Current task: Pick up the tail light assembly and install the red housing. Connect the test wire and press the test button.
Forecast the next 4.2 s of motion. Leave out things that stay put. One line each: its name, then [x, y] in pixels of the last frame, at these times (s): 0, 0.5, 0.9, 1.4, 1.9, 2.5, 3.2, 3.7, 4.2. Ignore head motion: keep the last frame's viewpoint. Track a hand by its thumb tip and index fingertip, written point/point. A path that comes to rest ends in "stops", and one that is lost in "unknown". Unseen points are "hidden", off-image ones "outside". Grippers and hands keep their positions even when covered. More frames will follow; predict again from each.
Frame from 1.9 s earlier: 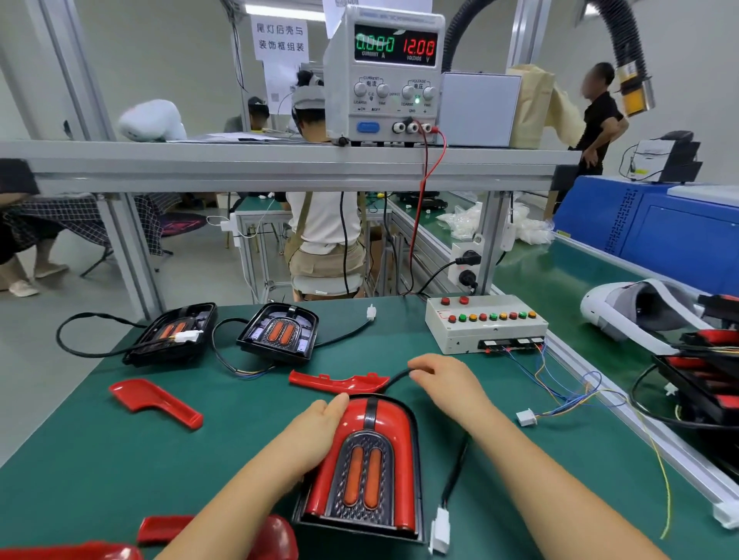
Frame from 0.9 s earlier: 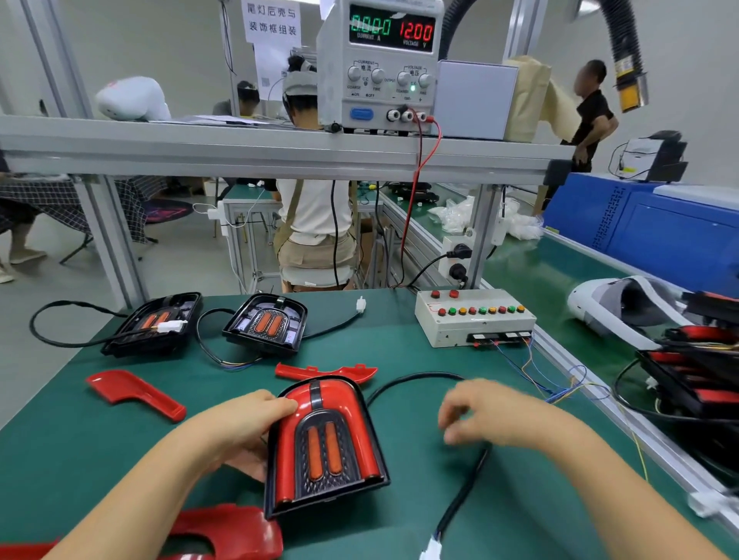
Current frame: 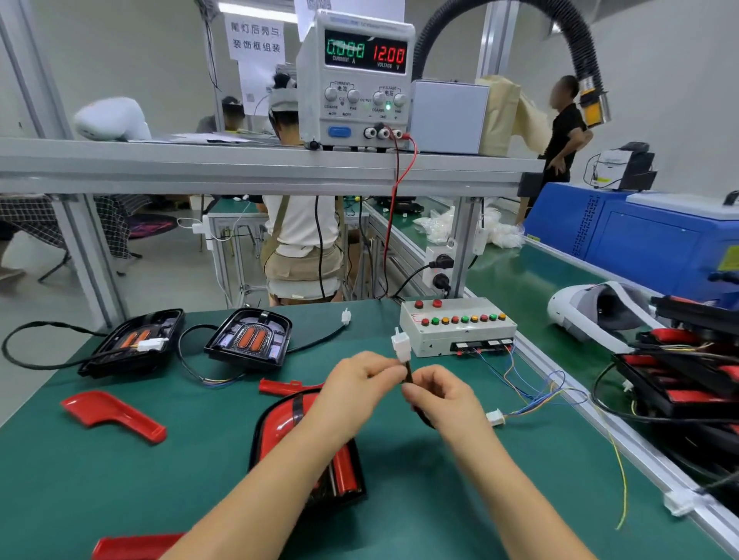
red and black tail light with cable: [306, 450] [306, 450] [306, 450] [306, 450] [306, 450] [306, 450] [306, 450] [310, 461] [385, 420]
colored test wires with white connector: [497, 418] [496, 418] [462, 374] [449, 369] [455, 372] [455, 383] [477, 399] [537, 403] hidden
left hand: [404, 373]/[413, 375] [368, 323]/[381, 319] [397, 349]/[398, 352] [422, 377]/[424, 370] [434, 381]/[434, 375] [447, 391]/[442, 388] [437, 377]/[429, 369] [283, 430]/[252, 481] [361, 400]/[347, 420]
right hand: [399, 390]/[407, 389] [522, 399]/[513, 386] [479, 375]/[468, 373] [465, 367]/[458, 368] [469, 370]/[465, 375] [463, 380]/[462, 386] [485, 402]/[482, 403] [555, 377]/[529, 372] [463, 437]/[449, 416]

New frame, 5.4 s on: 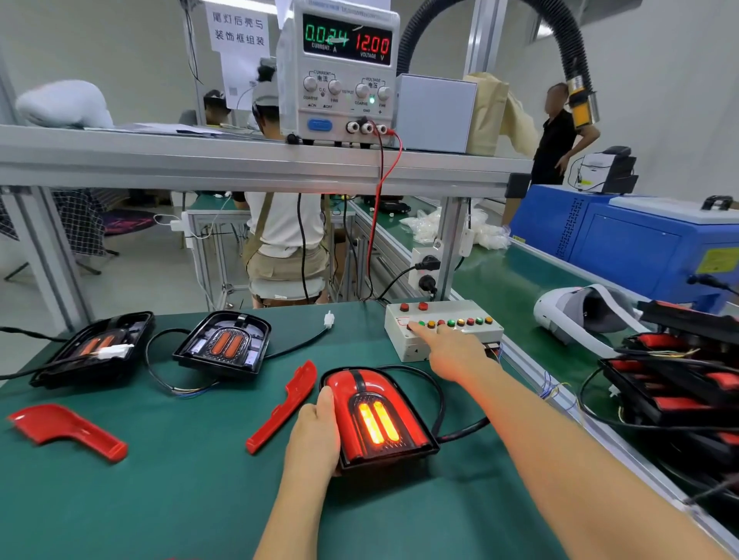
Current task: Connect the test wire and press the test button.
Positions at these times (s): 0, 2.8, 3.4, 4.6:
red and black tail light with cable: [376, 418] [375, 420] [372, 420] [354, 424]
colored test wires with white connector: [541, 412] [541, 412] hidden [490, 425]
left hand: [319, 385]/[331, 412] [323, 390]/[330, 410] [341, 387]/[331, 378] [486, 417]/[461, 426]
right hand: [438, 347]/[409, 318] [489, 342]/[479, 342] [485, 429]/[483, 426] [496, 455]/[495, 440]

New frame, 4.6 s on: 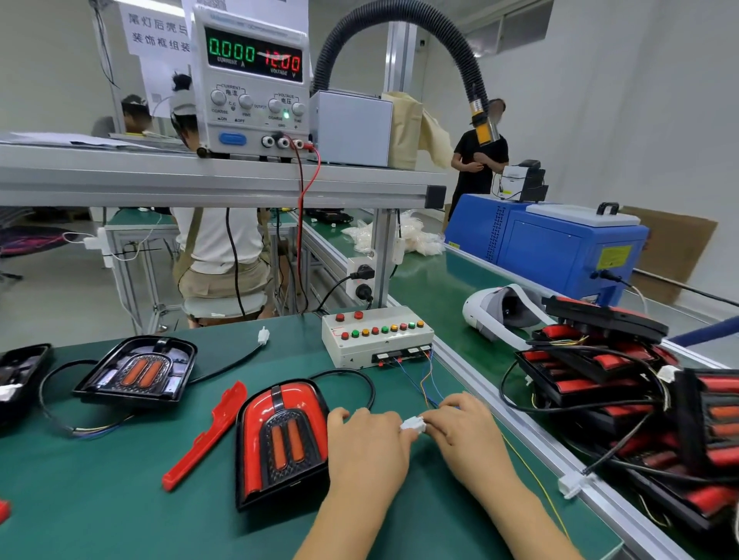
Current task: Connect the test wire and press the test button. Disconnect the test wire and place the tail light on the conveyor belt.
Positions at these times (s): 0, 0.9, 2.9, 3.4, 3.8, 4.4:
red and black tail light with cable: [284, 441] [297, 431] hidden [631, 253] [661, 306] [672, 326]
left hand: [413, 418]/[392, 429] [301, 404]/[294, 394] unknown
right hand: [427, 453]/[424, 438] [376, 466]/[370, 449] unknown

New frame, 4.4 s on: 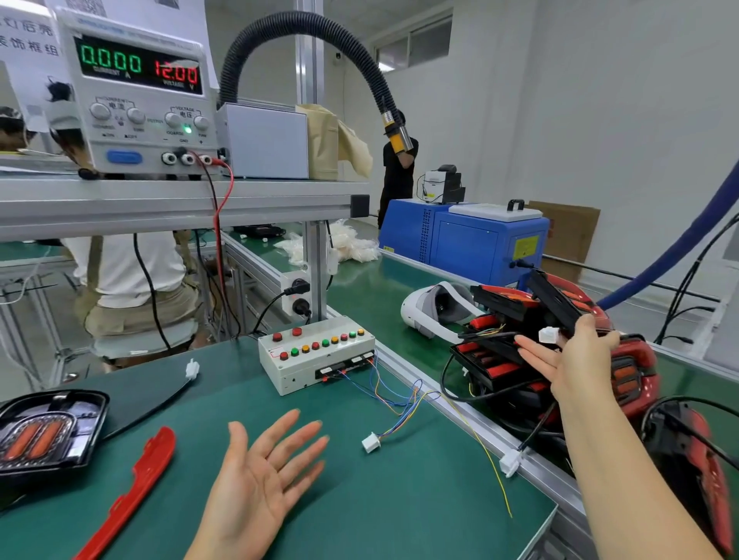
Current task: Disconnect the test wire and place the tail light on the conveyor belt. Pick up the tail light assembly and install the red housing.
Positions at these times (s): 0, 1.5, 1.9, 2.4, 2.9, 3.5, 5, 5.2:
red and black tail light with cable: [570, 305] [457, 314] stops
black tail light assembly with orange strips: [46, 436] [46, 436] [46, 436] [38, 433] [159, 446] [218, 519] [222, 538] [213, 548]
curved red housing piece: [134, 490] [134, 490] [134, 490] [134, 490] [134, 490] [139, 473] [212, 484] [219, 474]
left hand: [238, 418]/[300, 412] [150, 411]/[157, 404] outside outside [56, 432]/[91, 439] [127, 495]/[118, 506] [204, 478]/[214, 442] [207, 468]/[214, 431]
right hand: [585, 315]/[613, 321] [233, 476]/[222, 487] [190, 472]/[185, 494] [195, 473]/[187, 493] [263, 384]/[216, 427] [259, 467]/[242, 492] [287, 445]/[251, 469] [273, 447]/[242, 469]

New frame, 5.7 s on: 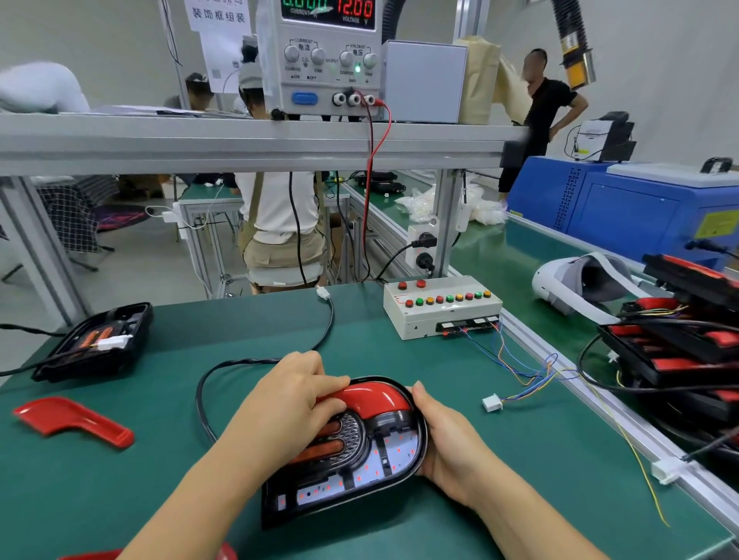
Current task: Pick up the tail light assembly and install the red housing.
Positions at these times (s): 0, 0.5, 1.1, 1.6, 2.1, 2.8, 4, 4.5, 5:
black tail light assembly with orange strips: [346, 448] [348, 450] [351, 451] [351, 453] [351, 452] [351, 449] [353, 418] stops
curved red housing piece: [361, 400] [354, 401] [359, 402] [357, 402] [358, 401] [352, 398] [353, 384] stops
curved red housing piece: [73, 418] [73, 418] [73, 418] [73, 418] [73, 418] [73, 418] [46, 414] [117, 401] [324, 354]
left hand: [350, 390]/[359, 364] [341, 368]/[337, 389] [351, 370]/[334, 409] [339, 361]/[319, 395] [338, 362]/[309, 399] [335, 357]/[302, 401] [136, 387]/[58, 403] [86, 435]/[88, 422] [300, 358]/[306, 365]
right hand: [411, 384]/[378, 399] [389, 401]/[377, 396] [391, 400]/[381, 399] [390, 399]/[380, 398] [408, 376]/[376, 399] [388, 399]/[376, 394] [407, 392]/[373, 409] [406, 392]/[371, 413] [413, 383]/[371, 412]

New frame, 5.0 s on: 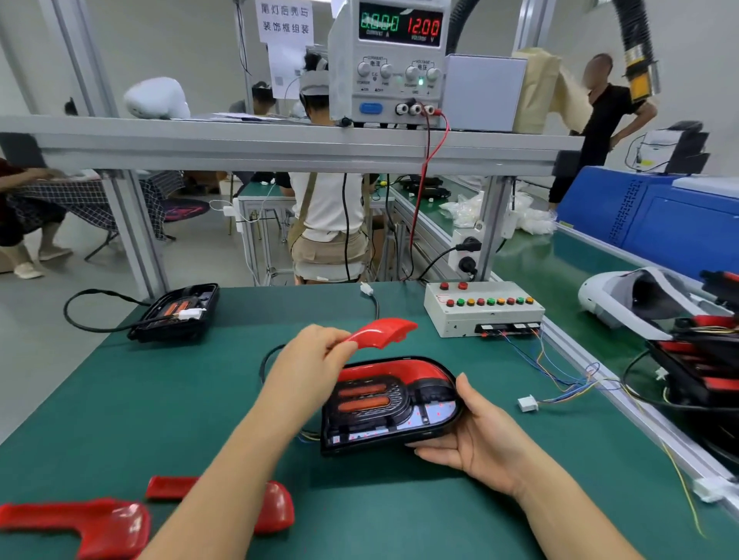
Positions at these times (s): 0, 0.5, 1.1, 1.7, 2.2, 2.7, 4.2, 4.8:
curved red housing piece: [396, 371] [396, 371] [395, 371] [393, 370] [395, 371] [422, 366] [392, 371] [404, 360]
curved red housing piece: [376, 334] [417, 406] [273, 358] [231, 393] stops
curved red housing piece: [263, 502] [263, 502] [263, 502] [231, 509] [266, 411] [381, 378] [425, 410] [407, 408]
left hand: [353, 337]/[356, 345] [400, 397]/[404, 370] [252, 361]/[248, 359] outside/[272, 488] [276, 422]/[275, 408] [388, 386]/[379, 360] [422, 424]/[403, 428] [375, 387]/[345, 358]
right hand: [452, 374]/[410, 396] [456, 373]/[411, 400] [454, 375]/[412, 398] [453, 375]/[413, 397] [455, 376]/[414, 396] [454, 375]/[411, 396] [441, 382]/[416, 390] [436, 396]/[426, 387]

